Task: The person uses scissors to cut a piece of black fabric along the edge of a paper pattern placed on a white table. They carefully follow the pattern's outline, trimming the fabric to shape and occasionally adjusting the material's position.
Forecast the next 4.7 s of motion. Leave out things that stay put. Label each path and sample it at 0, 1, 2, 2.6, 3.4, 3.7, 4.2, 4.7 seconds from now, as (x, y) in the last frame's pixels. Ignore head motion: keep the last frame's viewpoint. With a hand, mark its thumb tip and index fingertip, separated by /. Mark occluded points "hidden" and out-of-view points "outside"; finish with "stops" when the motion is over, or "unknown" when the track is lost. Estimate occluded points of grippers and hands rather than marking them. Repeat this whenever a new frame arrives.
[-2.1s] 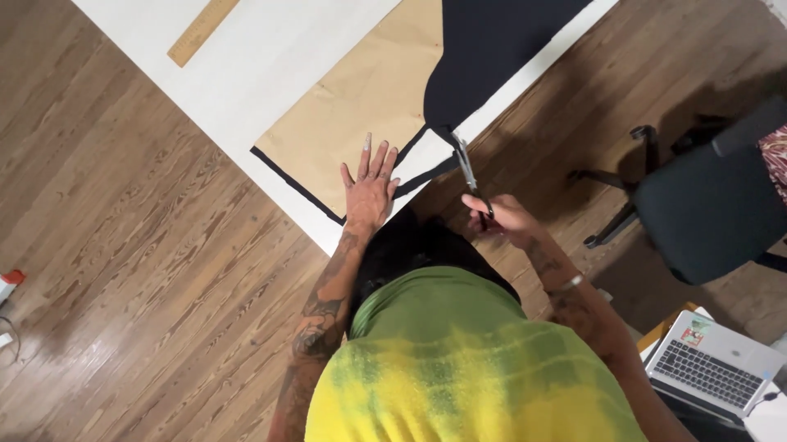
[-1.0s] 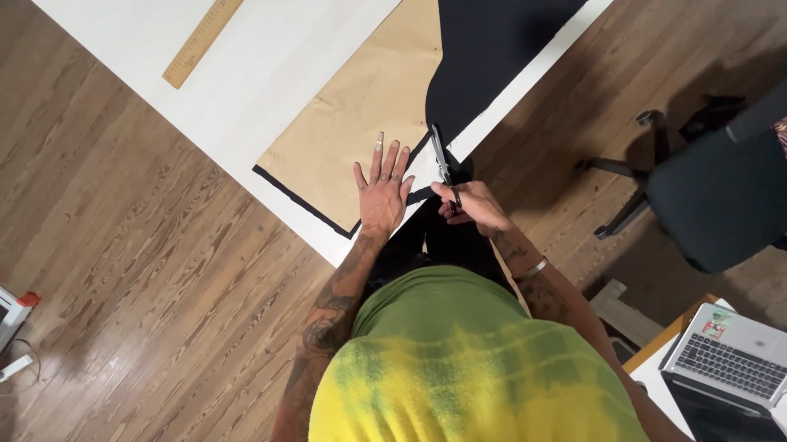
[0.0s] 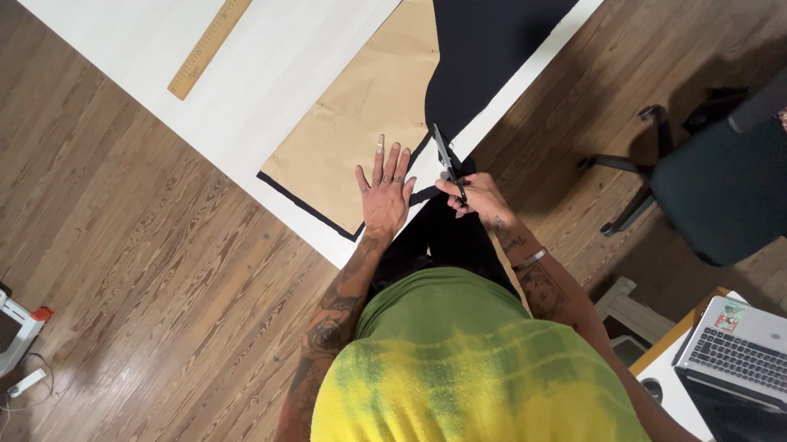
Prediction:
metal scissors with black handles: (449, 168) (442, 159) (436, 142) (431, 135) (427, 130) (427, 131) (428, 120) (426, 122)
right hand: (434, 180)/(449, 194) (426, 168)/(438, 184) (419, 150)/(429, 169) (413, 138)/(422, 161) (408, 134)/(416, 157) (407, 135)/(414, 156) (411, 122)/(417, 148) (408, 123)/(414, 147)

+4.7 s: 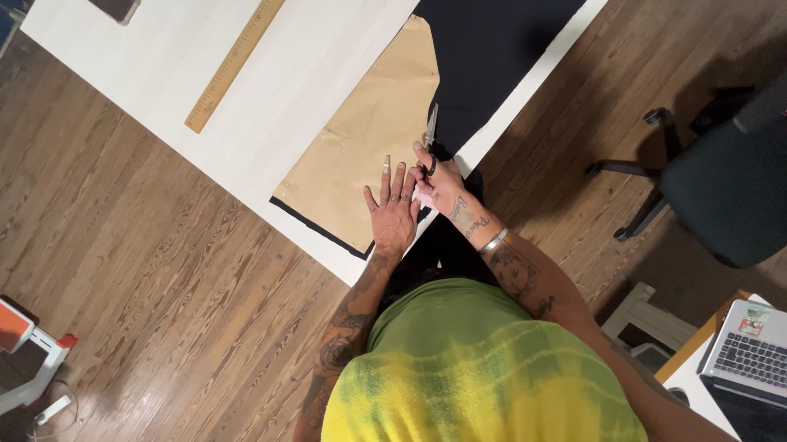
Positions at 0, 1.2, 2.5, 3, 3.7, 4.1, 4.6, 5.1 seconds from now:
metal scissors with black handles: (429, 140) (431, 132) (431, 129) (434, 126) (437, 118) (438, 116) (488, 136) (533, 120)
black fabric remnant: (489, 61) (489, 61) (489, 61) (489, 61) (489, 61) (489, 61) (503, 44) (510, 16)
left hand: (421, 199)/(413, 170) (422, 197)/(413, 170) (422, 197)/(413, 170) (423, 198)/(414, 170) (423, 197)/(413, 170) (423, 196)/(413, 169) (425, 191)/(414, 162) (387, 150)/(367, 124)
right hand: (412, 143)/(419, 165) (415, 133)/(420, 157) (412, 128)/(418, 151) (416, 124)/(421, 149) (417, 116)/(424, 140) (416, 116)/(424, 138) (477, 153)/(494, 167) (549, 141)/(566, 140)

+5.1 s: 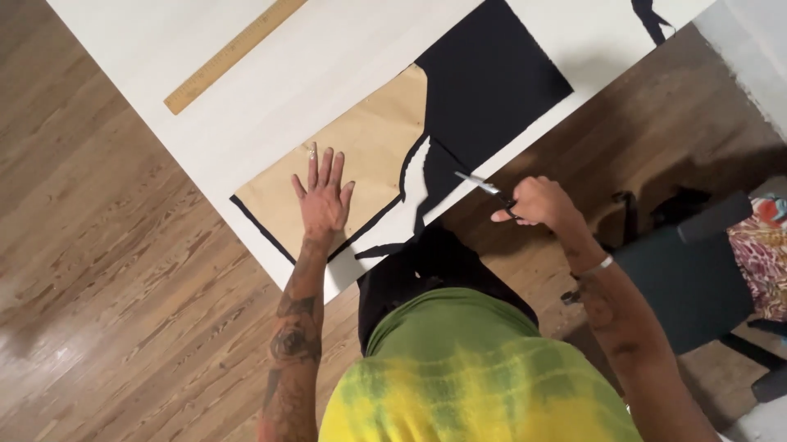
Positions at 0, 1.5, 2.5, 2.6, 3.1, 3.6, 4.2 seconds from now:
metal scissors with black handles: (492, 190) (426, 168) (426, 157) (425, 156) (426, 145) (424, 142) (425, 133)
right hand: (502, 214)/(516, 217) (409, 172)/(419, 191) (406, 165)/(416, 183) (405, 165)/(415, 183) (409, 153)/(419, 172) (409, 152)/(420, 169) (408, 141)/(419, 159)

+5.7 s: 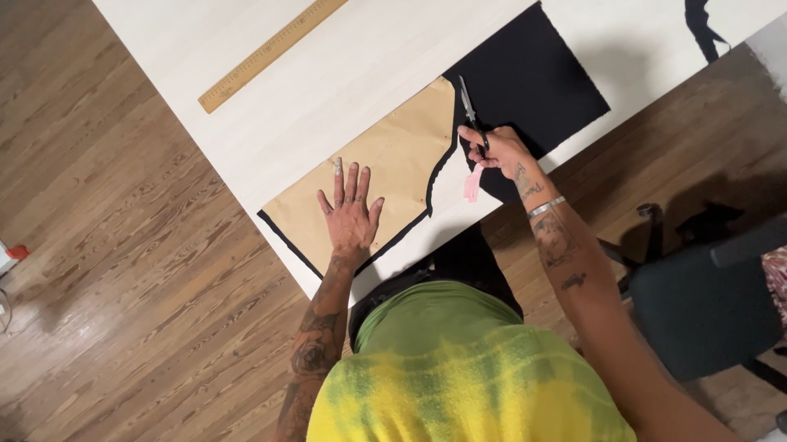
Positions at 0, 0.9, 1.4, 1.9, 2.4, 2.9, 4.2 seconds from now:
metal scissors with black handles: (472, 117) (483, 98) (485, 95) (477, 86) (560, 38) (539, 103) (505, 251)
brown paper pattern pinned to black fabric: (363, 182) (363, 182) (363, 182) (363, 182) (363, 182) (355, 169) (397, 170)
black fabric remnant: (529, 96) (529, 96) (529, 96) (529, 96) (570, 99) (596, 56) (596, 56)
left hand: (383, 198)/(367, 167) (388, 191)/(371, 161) (388, 191)/(371, 161) (387, 191)/(371, 161) (387, 189)/(371, 158) (375, 182)/(359, 146) (432, 239)/(431, 232)
right hand: (458, 128)/(471, 146) (477, 121)/(498, 129) (484, 120)/(505, 123) (475, 111)/(497, 114) (550, 70)/(570, 75) (536, 137)/(547, 137) (512, 279)/(532, 281)

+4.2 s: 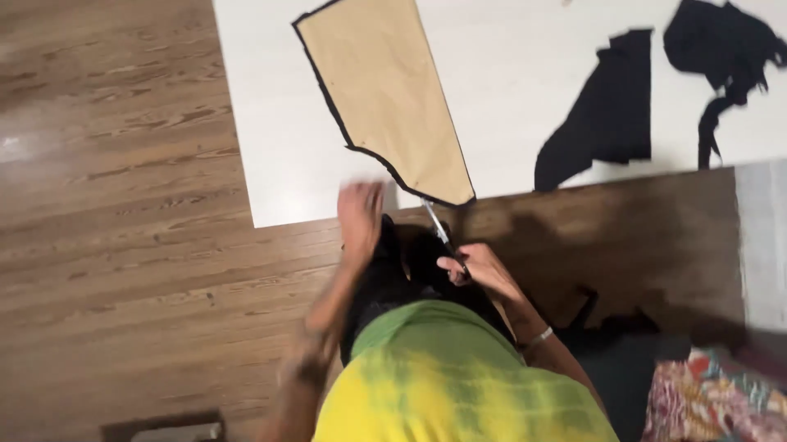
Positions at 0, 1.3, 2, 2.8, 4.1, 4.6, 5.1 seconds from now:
metal scissors with black handles: (443, 235) (421, 210) (424, 212) (440, 222) (419, 211) stops
left hand: (383, 190)/(386, 183) (390, 202)/(388, 199) (392, 189)/(394, 188) (392, 189)/(397, 189) (386, 201)/(386, 200) (389, 189)/(395, 189) (389, 189)/(394, 192)
right hand: (436, 260)/(452, 273) (419, 235)/(438, 242) (422, 238)/(440, 241) (440, 244)/(458, 255) (418, 234)/(436, 242) stops

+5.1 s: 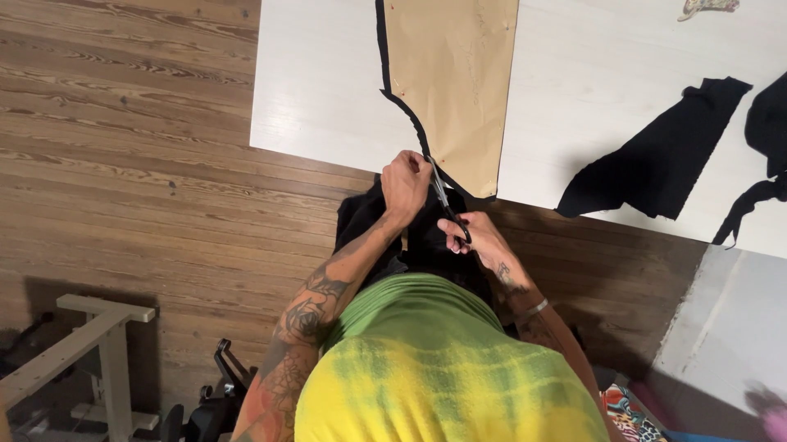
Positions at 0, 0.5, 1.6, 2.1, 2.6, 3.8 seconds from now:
metal scissors with black handles: (444, 200) (441, 200) (431, 190) (429, 185) (429, 181) (430, 167)
right hand: (436, 222)/(448, 236) (432, 221)/(443, 236) (418, 215)/(434, 229) (415, 206)/(431, 222) (416, 201)/(430, 217) (421, 188)/(437, 202)

